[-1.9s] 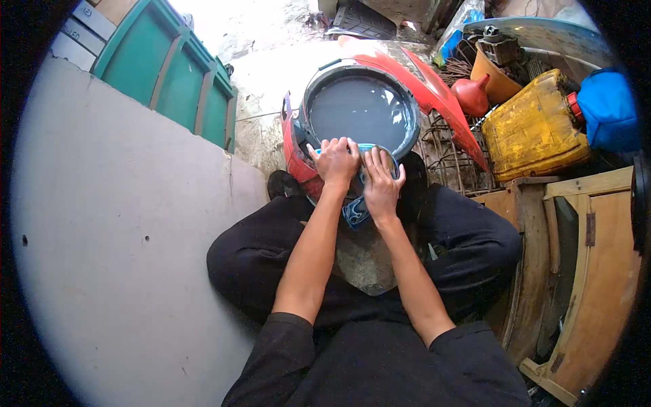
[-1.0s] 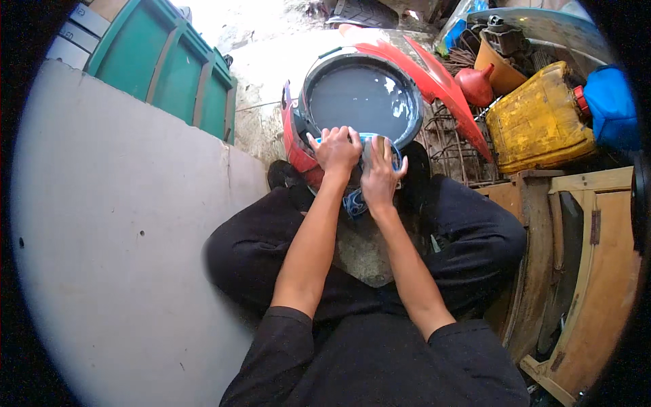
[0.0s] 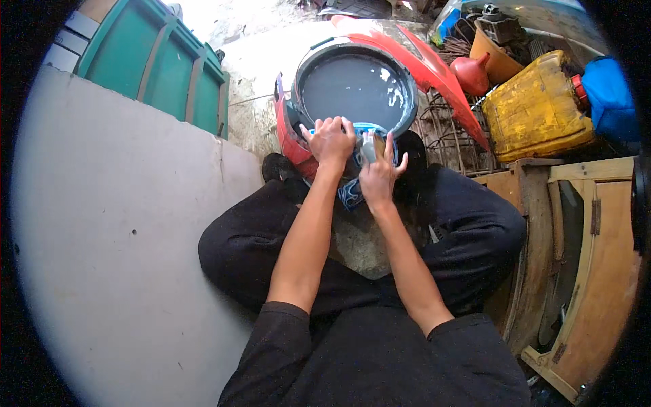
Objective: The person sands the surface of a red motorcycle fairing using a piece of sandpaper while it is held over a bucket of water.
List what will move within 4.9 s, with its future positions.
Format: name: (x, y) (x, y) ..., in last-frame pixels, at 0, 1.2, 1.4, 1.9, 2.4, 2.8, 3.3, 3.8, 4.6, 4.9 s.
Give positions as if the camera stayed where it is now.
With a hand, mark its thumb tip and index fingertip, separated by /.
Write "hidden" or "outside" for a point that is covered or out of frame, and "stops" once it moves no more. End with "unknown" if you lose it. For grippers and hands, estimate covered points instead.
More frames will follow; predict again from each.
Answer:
round yellow sandpaper piece: (375, 147) (398, 138) (411, 134) (381, 140) (386, 143) (382, 139) (379, 144) (378, 137) stops
right hand: (367, 158)/(367, 133) (411, 146)/(385, 142) (418, 144)/(403, 138) (371, 151)/(376, 141) (372, 151)/(374, 139) (370, 146)/(372, 135) (370, 150)/(371, 139) (373, 143)/(373, 131) stops

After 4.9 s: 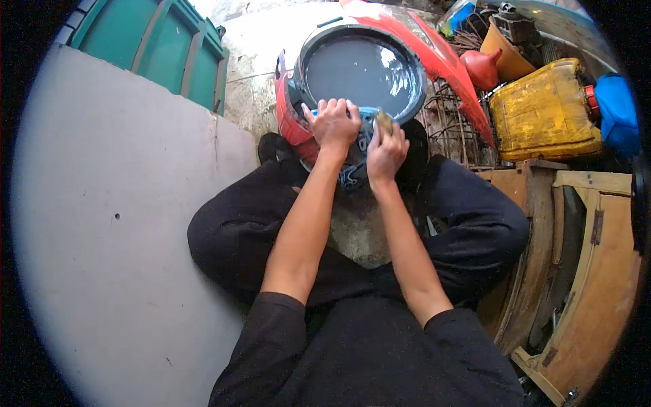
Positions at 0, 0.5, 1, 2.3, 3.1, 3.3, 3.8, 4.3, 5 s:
round yellow sandpaper piece: (384, 123) (381, 132) (378, 129) (392, 122) (387, 134) (385, 126) (381, 138) (383, 122) (382, 132)
right hand: (377, 126)/(379, 116) (373, 138)/(374, 126) (372, 135)/(373, 121) (381, 125)/(383, 119) (374, 136)/(377, 130) (376, 132)/(378, 123) (373, 141)/(374, 129) (375, 133)/(375, 119) (373, 137)/(374, 124)

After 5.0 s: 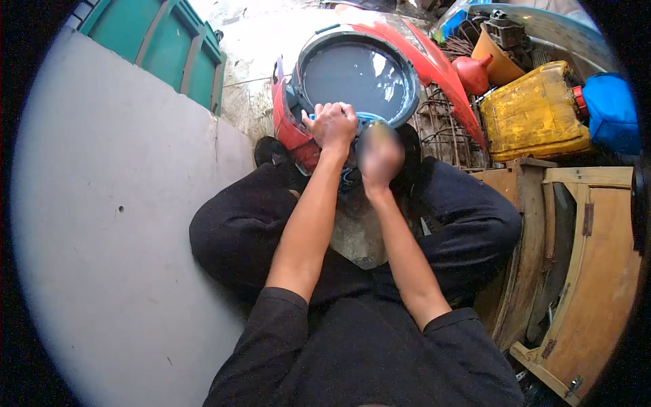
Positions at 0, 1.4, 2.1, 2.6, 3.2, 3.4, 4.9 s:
round yellow sandpaper piece: (377, 133) (376, 144) (378, 139) (374, 127) (377, 127) (378, 147) (373, 145)

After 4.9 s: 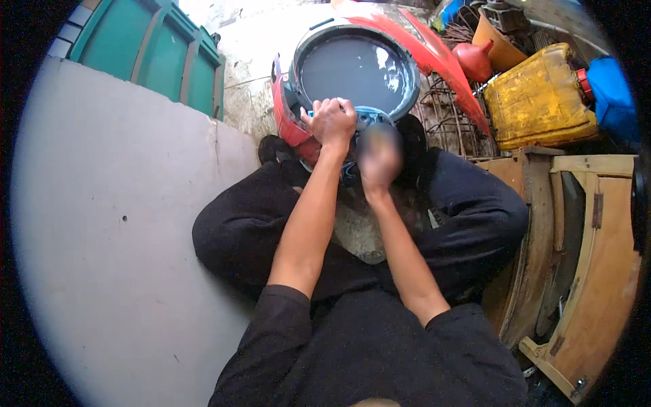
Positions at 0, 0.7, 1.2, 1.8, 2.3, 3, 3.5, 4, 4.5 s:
round yellow sandpaper piece: (376, 138) (375, 142) (379, 116) (380, 114) (376, 139) (379, 139) (381, 112) (380, 144) (380, 120)
right hand: (371, 139)/(371, 126) (369, 140)/(370, 128) (373, 122)/(374, 113) (377, 122)/(376, 109) (369, 144)/(369, 130) (370, 141)/(372, 129) (376, 123)/(377, 112) (371, 141)/(371, 130) (372, 130)/(372, 121)

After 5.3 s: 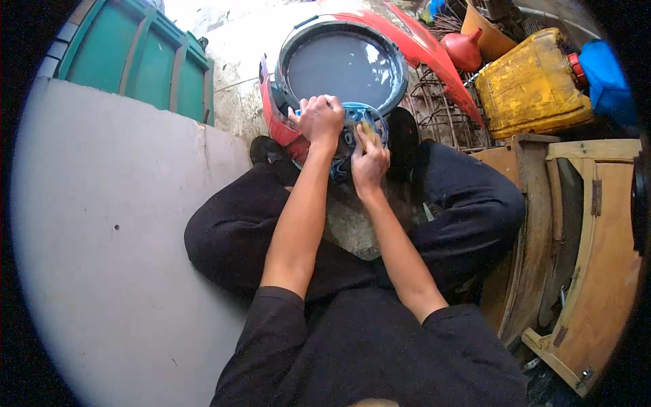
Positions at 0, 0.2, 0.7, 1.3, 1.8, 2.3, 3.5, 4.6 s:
round yellow sandpaper piece: (368, 132) (366, 118) (367, 117) (369, 132) (367, 111) (369, 137) (369, 146) (365, 149)
right hand: (359, 138)/(358, 123) (357, 123)/(357, 115) (359, 123)/(358, 111) (360, 132)/(359, 121) (361, 124)/(360, 112) (360, 136)/(359, 125) (365, 147)/(365, 136) (361, 160)/(361, 144)

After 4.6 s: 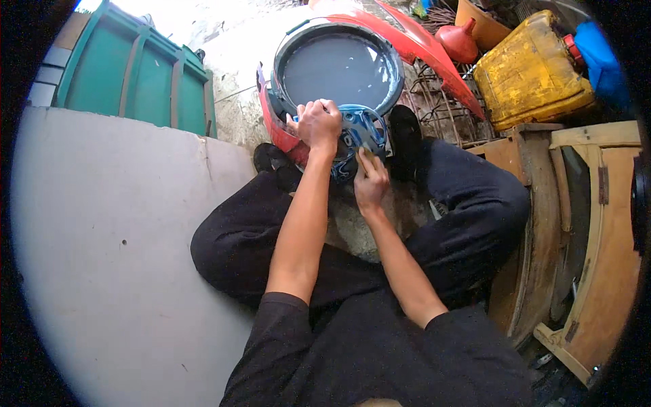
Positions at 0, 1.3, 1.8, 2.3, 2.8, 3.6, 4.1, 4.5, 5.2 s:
round yellow sandpaper piece: (365, 152) (355, 132) (364, 126) (366, 119) (365, 120) (366, 111) (363, 103) (366, 101) (368, 114)
right hand: (362, 163)/(361, 146) (350, 143)/(349, 124) (357, 136)/(354, 122) (359, 127)/(359, 113) (358, 129)/(356, 121) (357, 121)/(355, 117) (356, 116)/(352, 109) (360, 112)/(357, 105) (359, 124)/(359, 120)

